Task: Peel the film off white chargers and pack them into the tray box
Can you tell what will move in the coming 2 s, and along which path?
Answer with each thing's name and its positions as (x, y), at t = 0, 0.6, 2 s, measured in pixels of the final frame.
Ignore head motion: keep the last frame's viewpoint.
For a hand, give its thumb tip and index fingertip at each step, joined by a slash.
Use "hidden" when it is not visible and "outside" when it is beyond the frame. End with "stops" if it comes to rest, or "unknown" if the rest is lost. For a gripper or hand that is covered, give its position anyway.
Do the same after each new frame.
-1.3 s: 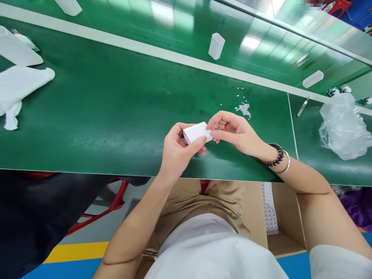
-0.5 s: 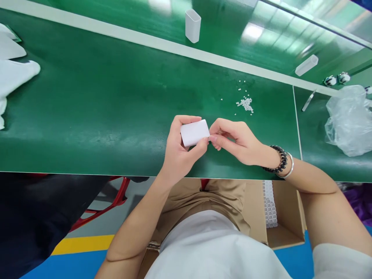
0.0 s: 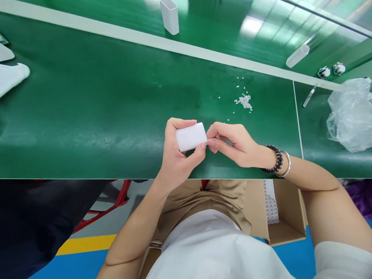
white charger shell: (191, 137) (191, 137) (245, 95)
left hand: (206, 144)/(194, 127) (206, 144)/(193, 128) (203, 151)/(202, 143)
right hand: (207, 142)/(213, 149) (208, 141)/(213, 149) (257, 75)/(225, 100)

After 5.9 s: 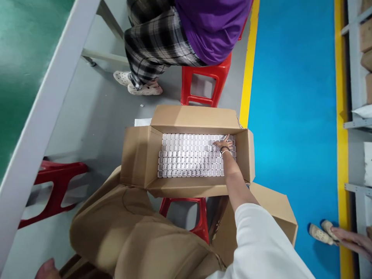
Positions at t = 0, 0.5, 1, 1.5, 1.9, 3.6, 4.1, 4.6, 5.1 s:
row of white charger shells: (223, 144) (168, 211) hidden hidden hidden hidden hidden hidden hidden

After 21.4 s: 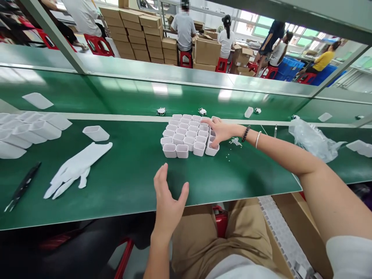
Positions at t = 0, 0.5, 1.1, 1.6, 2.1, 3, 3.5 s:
row of white charger shells: (171, 134) (171, 134) (169, 134) (162, 139) stops
row of white charger shells: (182, 134) (182, 134) (180, 134) (173, 139) stops
row of white charger shells: (192, 132) (192, 132) (190, 132) (184, 135) stops
row of white charger shells: (202, 135) (202, 135) (200, 135) (195, 137) (201, 143) (196, 134) (198, 133)
row of white charger shells: (214, 136) (214, 136) (211, 137) (207, 138) (212, 145) (205, 134) (211, 136)
left hand: (183, 181)/(166, 162) (143, 99)/(158, 105) (166, 101)/(179, 112) (158, 108)/(168, 116) unknown
right hand: (213, 147)/(200, 123) (214, 136)/(206, 112) (209, 108)/(206, 114) (206, 115)/(204, 120) (268, 129)/(259, 132) (202, 122)/(200, 122) (218, 138)/(209, 123)

